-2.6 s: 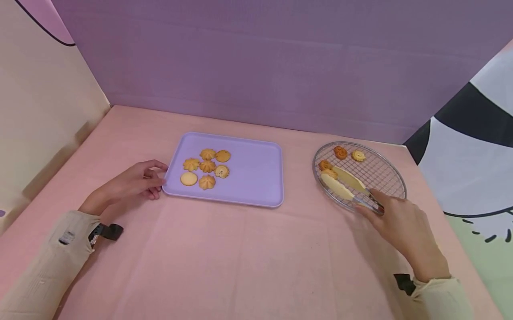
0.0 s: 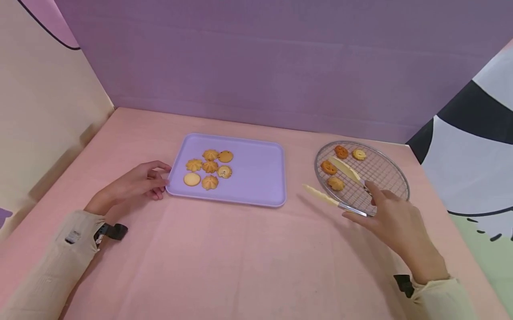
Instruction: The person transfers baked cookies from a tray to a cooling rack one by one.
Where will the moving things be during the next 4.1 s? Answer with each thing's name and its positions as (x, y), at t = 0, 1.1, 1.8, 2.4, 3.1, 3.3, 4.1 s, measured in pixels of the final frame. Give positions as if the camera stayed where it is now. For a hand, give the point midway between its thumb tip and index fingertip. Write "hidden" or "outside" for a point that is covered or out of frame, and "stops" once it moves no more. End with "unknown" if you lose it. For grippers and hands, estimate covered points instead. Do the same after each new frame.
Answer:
metal tongs with cream tips: (349, 193) (280, 185) (253, 178) (247, 177) (261, 179) (271, 181) (317, 186)
pale swirl cookie with dark specks: (225, 172) (225, 172) (225, 172) (223, 172) (234, 171) (243, 172) (288, 171)
right hand: (360, 197) (297, 188) (272, 184) (264, 181) (278, 183) (288, 186) (333, 192)

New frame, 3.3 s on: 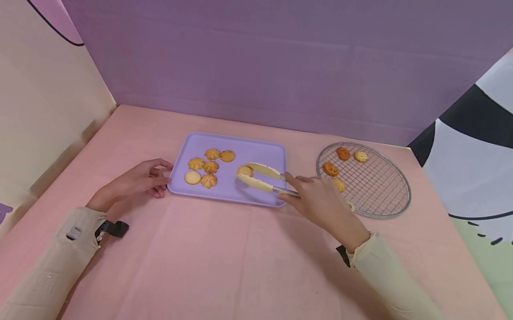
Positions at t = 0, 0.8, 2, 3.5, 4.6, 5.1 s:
metal tongs with cream tips: (273, 181) (320, 187) (377, 186) (381, 188) (317, 187) (271, 188)
pale swirl cookie with dark specks: (245, 172) (291, 171) (353, 169) (356, 176) stops
right hand: (290, 186) (336, 193) (390, 194) (395, 197) (329, 189) (289, 191)

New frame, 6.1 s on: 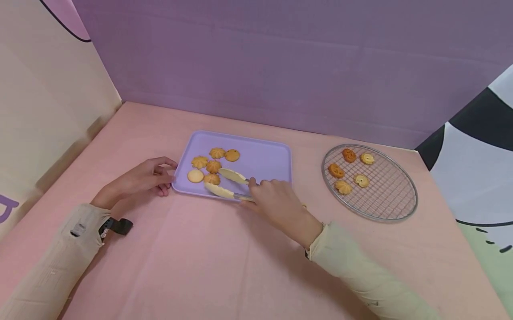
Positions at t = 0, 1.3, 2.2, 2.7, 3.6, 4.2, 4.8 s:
metal tongs with cream tips: (237, 187) (249, 179) (287, 193) (316, 199) (363, 199) (385, 209) (384, 211)
golden flower-shaped cookie: (212, 180) (225, 173) (259, 181) (287, 183) (338, 180) (361, 189) (360, 194)
right hand: (257, 191) (268, 185) (303, 200) (332, 206) (379, 212) (399, 219) (397, 223)

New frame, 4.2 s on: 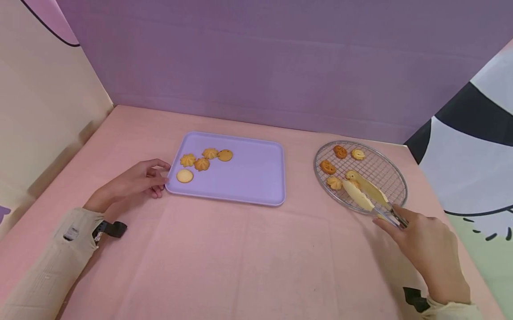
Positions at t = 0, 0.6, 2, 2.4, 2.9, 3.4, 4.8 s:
metal tongs with cream tips: (375, 203) (374, 205) (298, 192) (271, 183) (253, 172) (247, 159) (270, 169)
round golden-brown cookie: (225, 155) (225, 155) (225, 155) (225, 155) (225, 155) (225, 155) (242, 157)
right hand: (388, 213) (387, 216) (316, 197) (290, 186) (270, 175) (261, 164) (286, 175)

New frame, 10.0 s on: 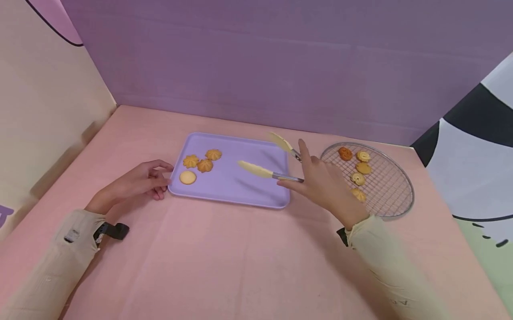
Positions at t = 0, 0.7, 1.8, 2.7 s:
metal tongs with cream tips: (278, 163) (238, 154) (239, 150) (277, 159)
golden flower-shaped cookie: (213, 154) (213, 154) (219, 143) (255, 147)
right hand: (298, 162) (256, 159) (259, 158) (295, 165)

